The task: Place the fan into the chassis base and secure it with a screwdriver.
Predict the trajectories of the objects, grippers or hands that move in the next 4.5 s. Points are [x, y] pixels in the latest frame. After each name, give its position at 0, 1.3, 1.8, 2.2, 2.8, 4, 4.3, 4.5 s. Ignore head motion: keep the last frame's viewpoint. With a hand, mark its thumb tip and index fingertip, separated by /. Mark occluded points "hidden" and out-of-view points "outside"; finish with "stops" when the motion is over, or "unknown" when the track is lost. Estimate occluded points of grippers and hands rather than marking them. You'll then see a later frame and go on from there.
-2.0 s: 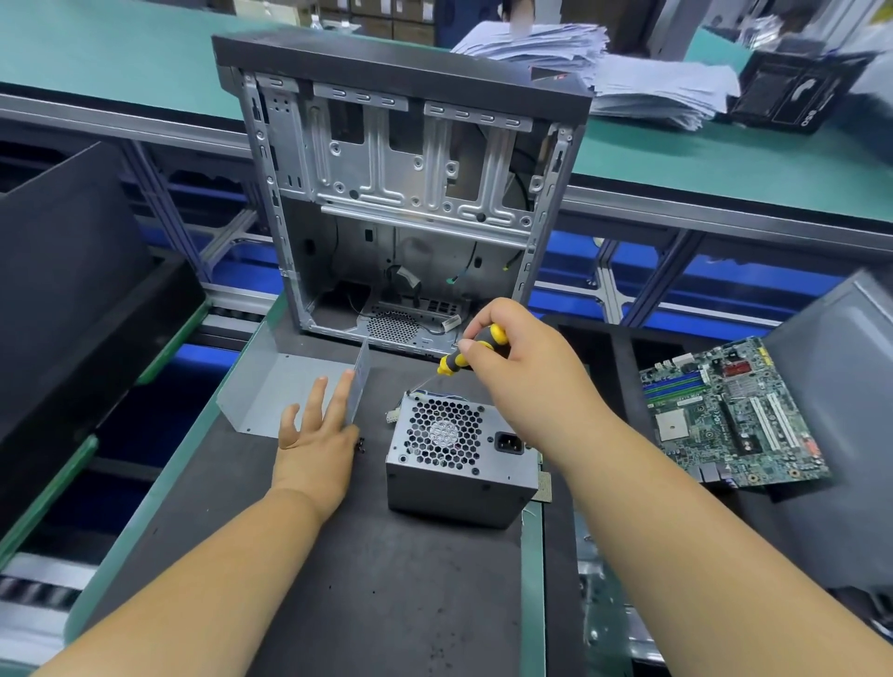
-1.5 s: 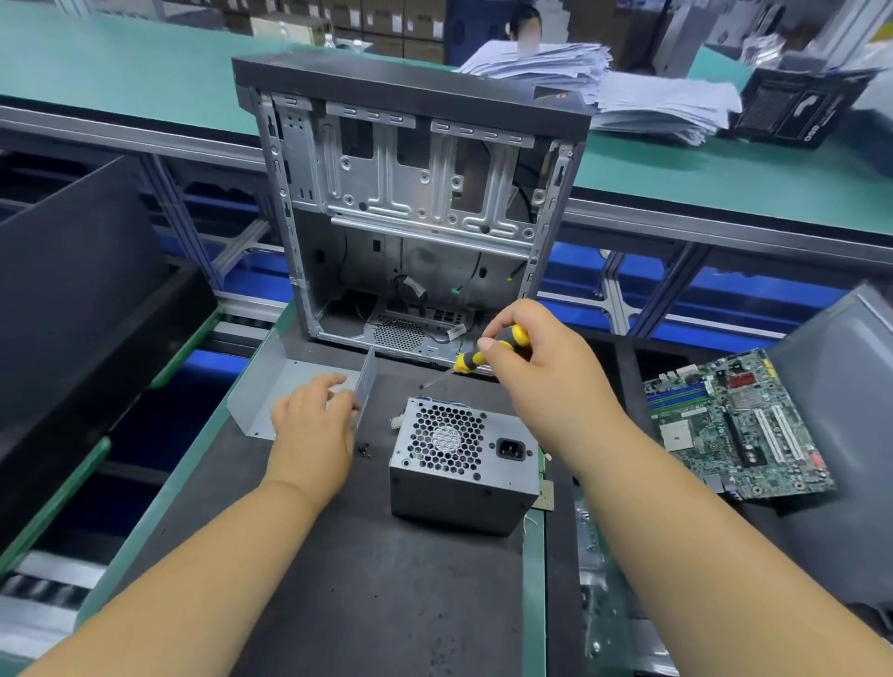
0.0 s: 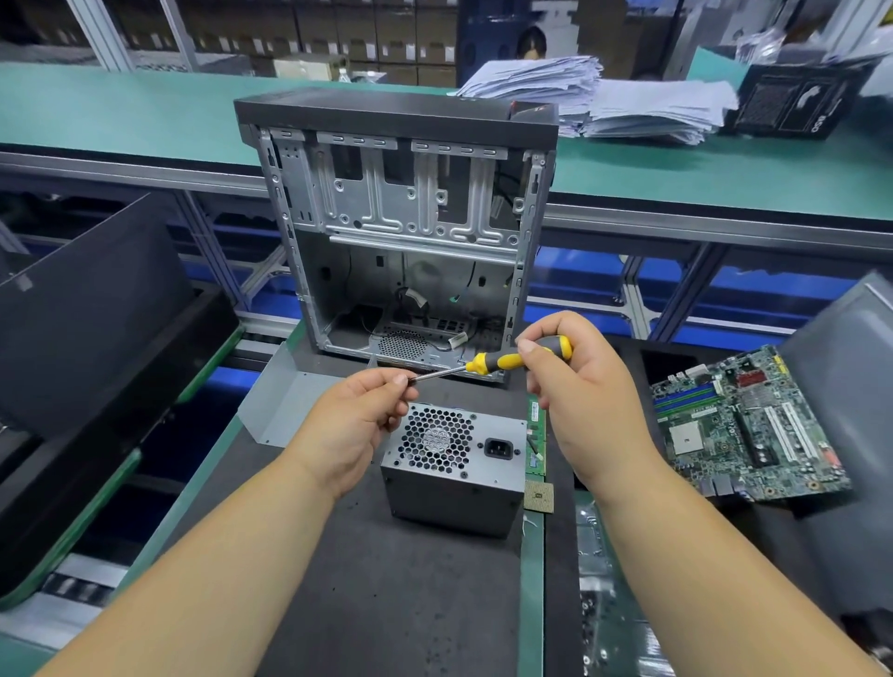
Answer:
yellow and black screwdriver: [488, 363] [403, 399] [379, 400] [379, 410] [388, 410] [397, 417] [392, 414] [399, 406]
small dark screw: [410, 380] [393, 461] [391, 459] [399, 458] hidden hidden hidden hidden
left hand: [404, 379]/[416, 379] [384, 454]/[394, 445] [400, 467]/[391, 455] stops
right hand: [524, 342]/[520, 350] [400, 367]/[411, 368] [380, 387]/[379, 377] [364, 360]/[398, 378] [383, 348]/[406, 364] [368, 348]/[423, 374] [371, 370]/[403, 374] [372, 344]/[424, 377]

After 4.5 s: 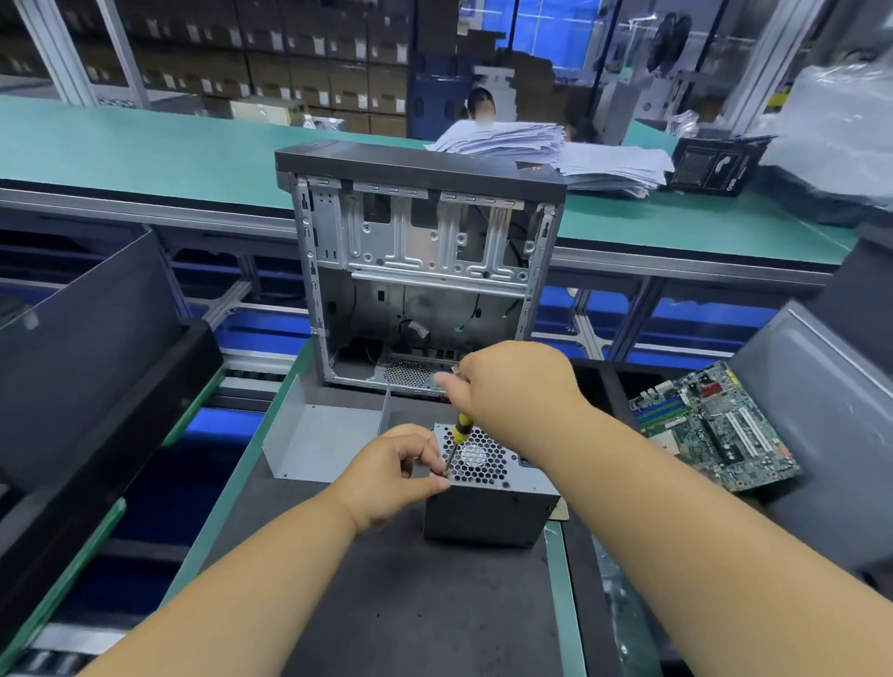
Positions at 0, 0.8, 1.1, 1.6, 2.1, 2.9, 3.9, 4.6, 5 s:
yellow and black screwdriver: [465, 420] [455, 422] [457, 424] [453, 432] [454, 424] [452, 423] [446, 422] stops
right hand: [437, 366]/[484, 393] [454, 381]/[462, 386] [433, 374]/[480, 392] [431, 379]/[464, 401] [435, 396]/[463, 389] [428, 380]/[469, 393] [438, 399]/[447, 391] [439, 389]/[470, 396] [435, 399]/[455, 403]

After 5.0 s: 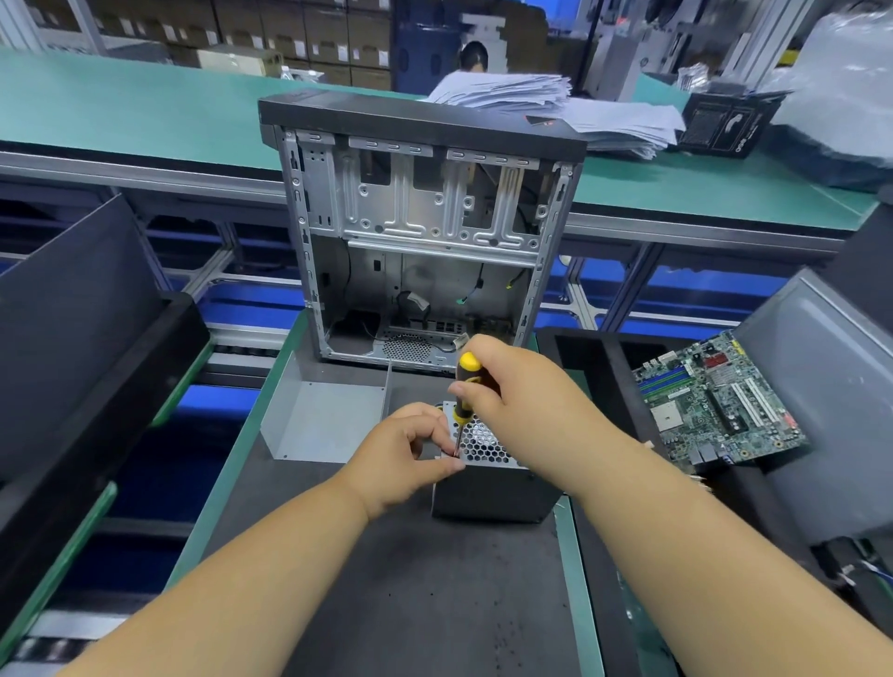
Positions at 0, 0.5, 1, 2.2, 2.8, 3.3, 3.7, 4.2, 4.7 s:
yellow and black screwdriver: [463, 408] [465, 405] [468, 333] [474, 345] [496, 329] [486, 333] [494, 339] [502, 339] [502, 344]
small dark screw: hidden hidden hidden hidden hidden [392, 356] [408, 357] [411, 356] [419, 365]
left hand: [464, 465]/[456, 456] [457, 462]/[459, 448] [368, 415]/[378, 403] [373, 451]/[382, 456] [381, 353]/[388, 360] [385, 364]/[388, 354] [401, 362]/[406, 360] [402, 368]/[407, 358] [410, 371]/[419, 368]
right hand: [452, 381]/[474, 384] [450, 374]/[481, 379] [507, 324]/[497, 328] [510, 342]/[497, 343] [534, 322]/[520, 325] [528, 318]/[516, 319] [538, 326]/[526, 324] [548, 323]/[532, 321] [543, 329]/[527, 327]

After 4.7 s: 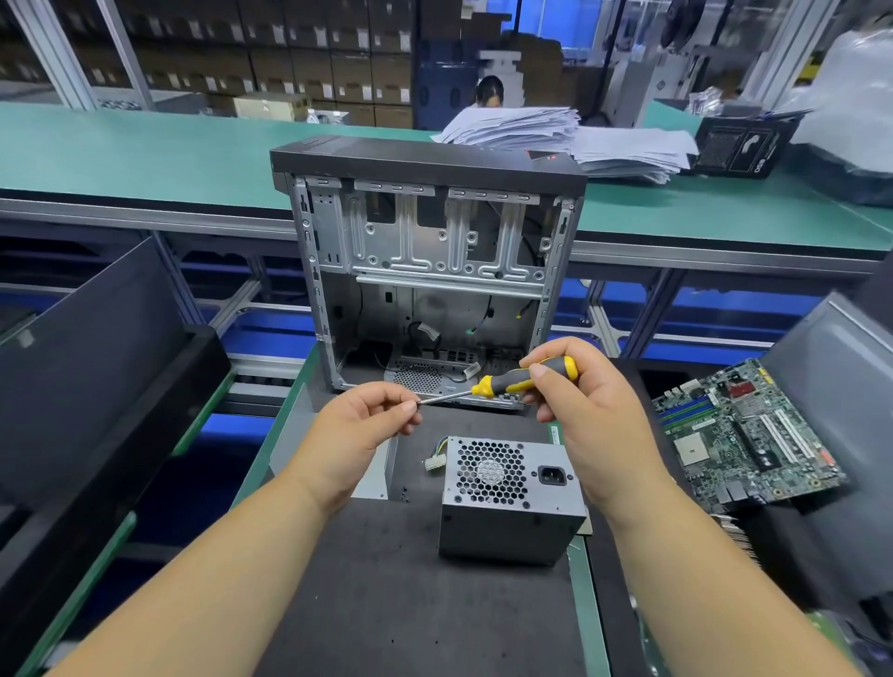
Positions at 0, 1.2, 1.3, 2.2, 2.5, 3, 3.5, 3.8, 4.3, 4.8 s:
yellow and black screwdriver: [497, 384] [483, 380] [478, 381] [461, 387] [456, 387] [459, 386] [465, 386] [468, 389] [465, 389] [458, 387]
left hand: [410, 409]/[419, 406] [469, 458]/[462, 435] [468, 453]/[462, 434] stops
right hand: [538, 370]/[523, 366] [475, 355]/[495, 357] [469, 358]/[486, 356] [428, 352]/[452, 347] [436, 354]/[434, 339] [444, 349]/[447, 343] [451, 342]/[473, 351] [438, 343]/[478, 357] [439, 358]/[482, 357] [438, 353]/[452, 350]

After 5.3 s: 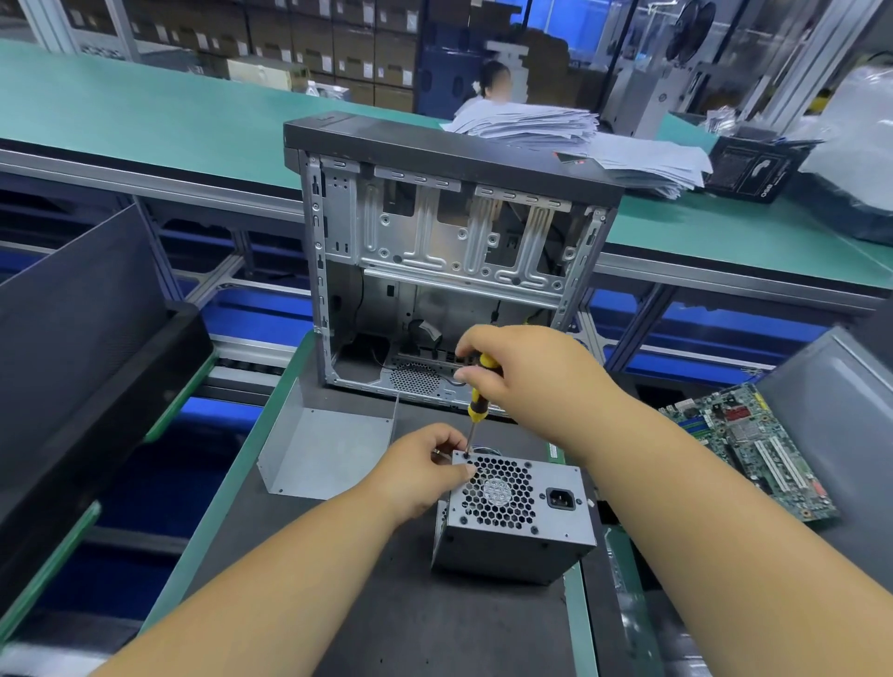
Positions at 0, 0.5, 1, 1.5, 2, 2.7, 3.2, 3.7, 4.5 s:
right hand: [457, 365]/[465, 358] [458, 372]/[464, 360] [462, 362]/[474, 371] [470, 368]/[496, 369] [480, 372]/[461, 330] [455, 388]/[481, 369] [488, 383]/[462, 340] [473, 390]/[453, 348] [466, 392]/[487, 377]

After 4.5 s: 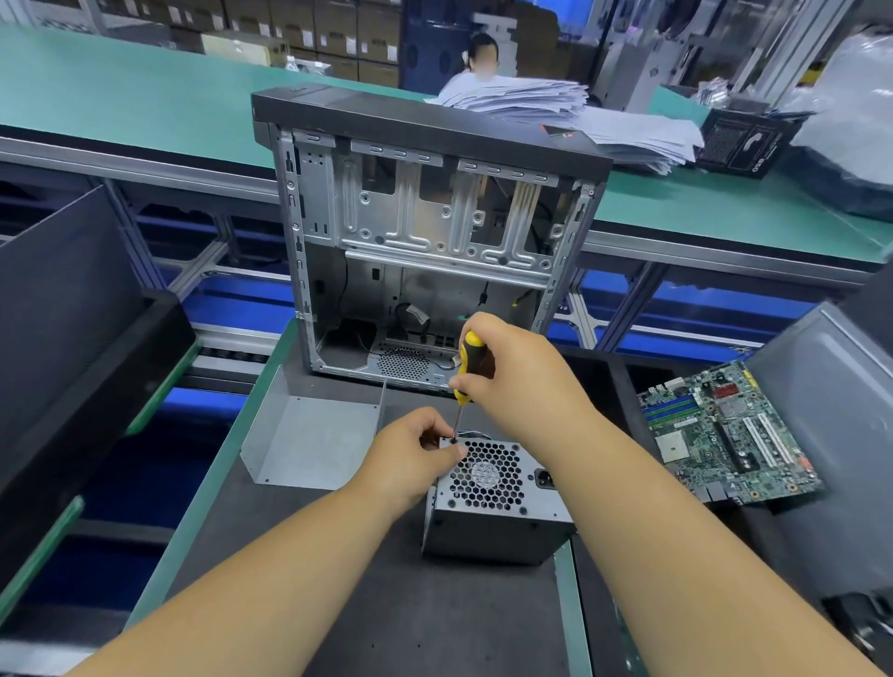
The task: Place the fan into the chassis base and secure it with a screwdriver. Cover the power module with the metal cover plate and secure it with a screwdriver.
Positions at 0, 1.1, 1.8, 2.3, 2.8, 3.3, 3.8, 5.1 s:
yellow and black screwdriver: [465, 387] [573, 435] [560, 448] [561, 477] [481, 548] [536, 481] [595, 544] [565, 579]
power supply unit with fan grille: [495, 503] [507, 506] [497, 467] [494, 502] [485, 487] [493, 505] stops
left hand: [465, 444]/[449, 443] [457, 446]/[459, 447] [453, 457]/[469, 445] [438, 535]/[458, 504] [451, 463]/[474, 491] [528, 458]/[539, 461] [556, 493]/[568, 479] [497, 471]/[505, 462]
right hand: [451, 377]/[473, 360] [549, 453]/[548, 455] [530, 475]/[549, 466] [533, 484]/[544, 492] [478, 552]/[487, 540] [536, 508]/[535, 469] [585, 555]/[592, 540] [543, 536]/[541, 529]

